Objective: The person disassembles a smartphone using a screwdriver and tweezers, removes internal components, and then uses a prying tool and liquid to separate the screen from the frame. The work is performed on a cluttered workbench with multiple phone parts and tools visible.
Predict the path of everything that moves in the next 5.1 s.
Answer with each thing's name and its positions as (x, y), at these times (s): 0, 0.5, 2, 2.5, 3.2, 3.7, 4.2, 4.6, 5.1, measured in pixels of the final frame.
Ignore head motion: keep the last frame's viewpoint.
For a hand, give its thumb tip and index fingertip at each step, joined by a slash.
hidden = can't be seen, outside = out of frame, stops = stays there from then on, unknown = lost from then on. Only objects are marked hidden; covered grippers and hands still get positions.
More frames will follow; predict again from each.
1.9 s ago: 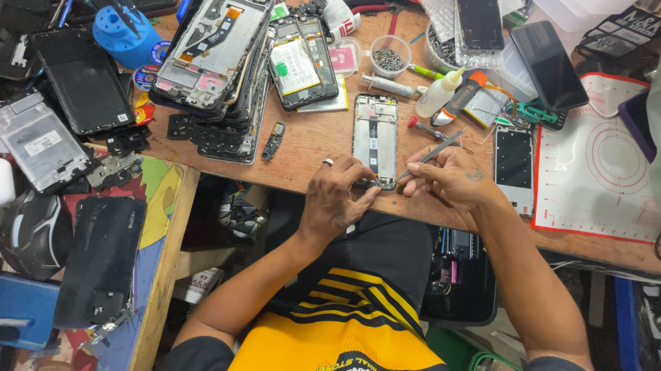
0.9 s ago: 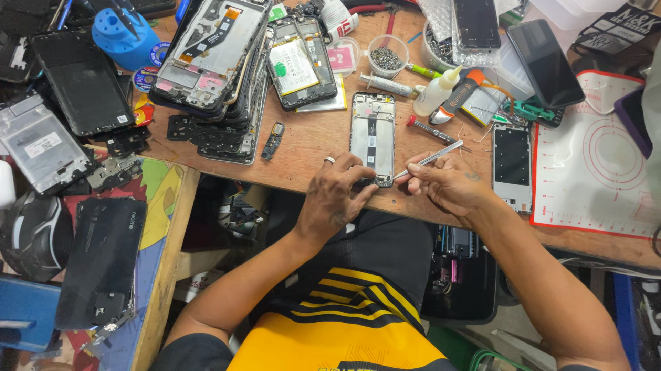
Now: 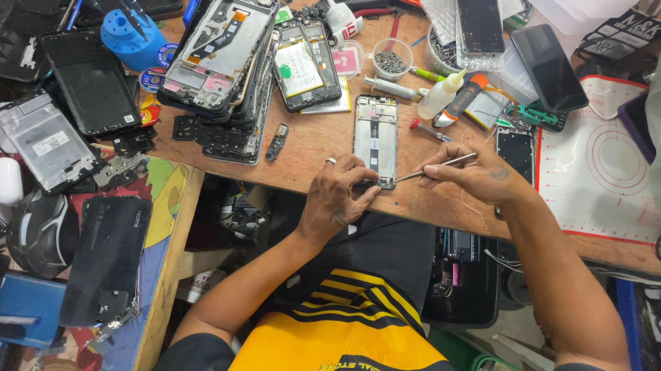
metal tweezers: (436, 167) (436, 165) (427, 190) (428, 189) (425, 196) stops
right hand: (431, 171)/(430, 170) (432, 171)/(425, 168) (430, 196)/(422, 185) (428, 197)/(423, 186) (421, 199)/(418, 191) (423, 198)/(414, 186) (425, 197)/(413, 186) (424, 197)/(413, 187) (426, 204)/(412, 188)

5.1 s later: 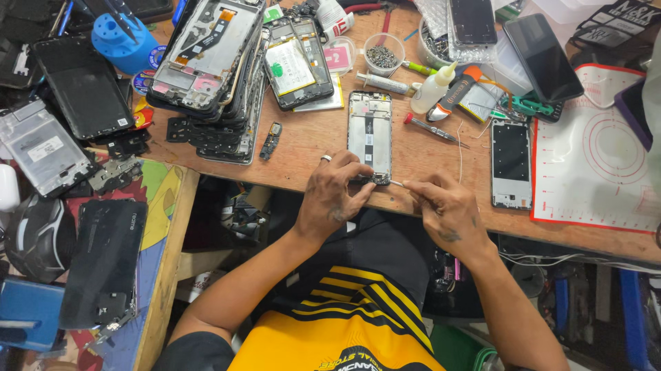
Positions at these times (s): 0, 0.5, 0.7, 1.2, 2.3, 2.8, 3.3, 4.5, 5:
metal tweezers: (417, 189) (417, 186) (417, 185) (417, 183) hidden (440, 170) stops
small silver circuit board: (375, 178) (375, 178) (375, 178) (374, 178) (380, 163) (378, 164) (375, 161) (312, 147) (312, 147)
left hand: (372, 186)/(369, 174) (372, 188)/(369, 174) (374, 188)/(370, 174) (374, 186)/(369, 172) (370, 166)/(374, 159) (371, 163)/(372, 158) (368, 161)/(370, 156) (357, 183)/(348, 144) (365, 152)/(362, 132)
right hand: (422, 199)/(407, 183) (418, 195)/(406, 183) (421, 192)/(408, 180) (418, 188)/(407, 177) (397, 170)/(395, 156) (395, 169)/(391, 163) (393, 163)/(394, 161) (373, 197)/(386, 169) (382, 193)/(388, 170)

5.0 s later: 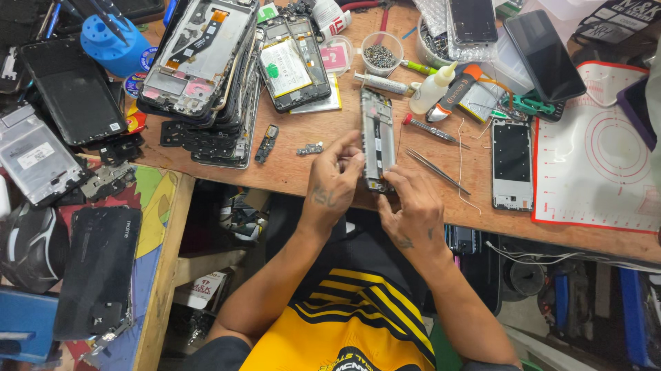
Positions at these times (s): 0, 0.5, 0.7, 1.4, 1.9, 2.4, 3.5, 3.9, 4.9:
smartphone frame with cracked black screen: (378, 140) (393, 134) (384, 140) (381, 152) (381, 163) (383, 163) (366, 159) stops
orange and gray prying knife: (454, 93) (454, 93) (454, 93) (454, 93) (454, 93) (454, 93) (462, 93) (482, 96) (472, 139)
left hand: (362, 154)/(360, 133) (362, 134)/(354, 109) (356, 132)/(356, 117) (347, 153)/(350, 155) (330, 145)/(334, 146) (341, 160)/(342, 148) (343, 122)/(341, 113) (368, 116)/(354, 98) (380, 189)/(377, 123)
right hand: (380, 195)/(386, 172) (409, 182)/(412, 167) (403, 188)/(409, 160) (382, 196)/(402, 141) (393, 199)/(402, 141) (391, 197)/(400, 136) (439, 113)/(451, 98) (477, 109)/(485, 98) (433, 154)/(433, 148)

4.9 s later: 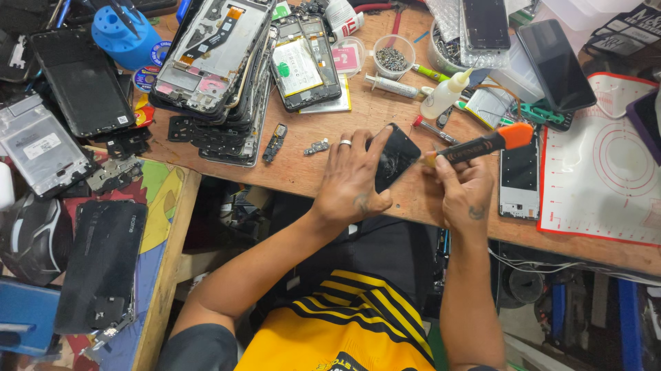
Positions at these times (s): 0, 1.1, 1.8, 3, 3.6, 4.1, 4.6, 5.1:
orange and gray prying knife: (479, 146) (466, 146) (467, 143) (462, 147) (459, 158) (462, 150) (466, 138) (472, 138)
left hand: (384, 193)/(384, 127) (397, 193)/(380, 141) stops
right hand: (439, 159)/(438, 154) (431, 154)/(438, 145) (433, 152)/(439, 144) (429, 157)/(438, 149) (428, 167)/(437, 170) (430, 162)/(437, 162) (433, 156)/(433, 160) (442, 154)/(443, 154)

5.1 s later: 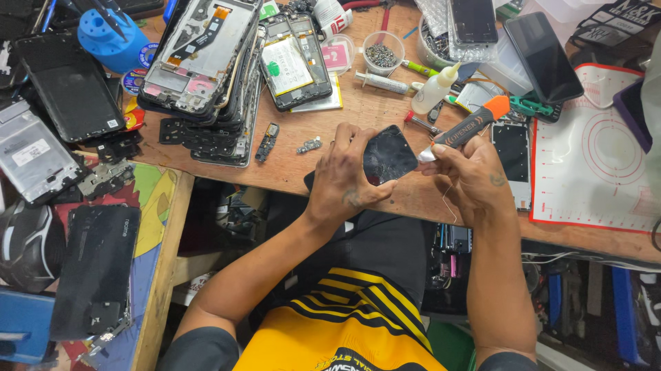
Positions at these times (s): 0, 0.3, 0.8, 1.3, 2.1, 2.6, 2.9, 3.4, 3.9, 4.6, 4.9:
orange and gray prying knife: (465, 129) (469, 126) (453, 132) (442, 138) stops
small squeeze bottle with nozzle: (434, 91) (434, 91) (434, 91) (434, 91) (462, 125) (467, 143) (466, 144) (462, 147) (455, 151) (453, 132) (446, 130)
right hand: (436, 146)/(437, 146) (437, 145)/(435, 139) (439, 144)/(431, 140) (458, 137)/(458, 139) (458, 133)/(466, 105) (481, 148)/(466, 123) (479, 146)/(465, 127) (477, 145)/(460, 129) (472, 149)/(454, 133) (472, 135)/(456, 117) (459, 136)/(447, 114)

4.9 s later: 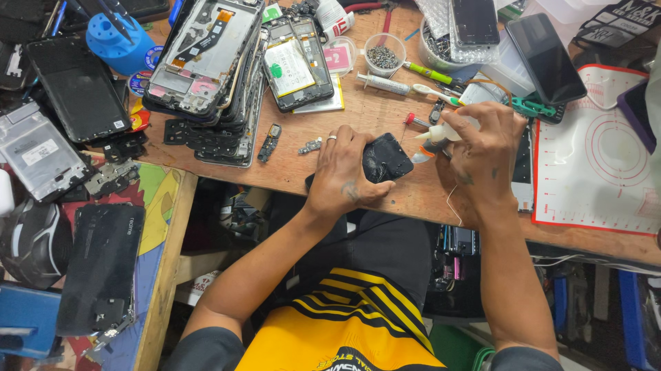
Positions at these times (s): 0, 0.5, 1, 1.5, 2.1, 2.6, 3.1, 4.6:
orange and gray prying knife: (437, 144) (437, 144) (437, 144) (438, 139) (440, 134) (464, 132) (466, 166) (476, 150)
small squeeze bottle with nozzle: (445, 132) (440, 127) (433, 121) (401, 94) (392, 102) stops
right hand: (459, 138)/(446, 117) (458, 133)/(441, 111) (443, 128)/(434, 100) (382, 110)/(403, 86) (437, 142)/(461, 125) (435, 146)/(447, 125) (433, 167)/(446, 152) (469, 152)/(451, 142)

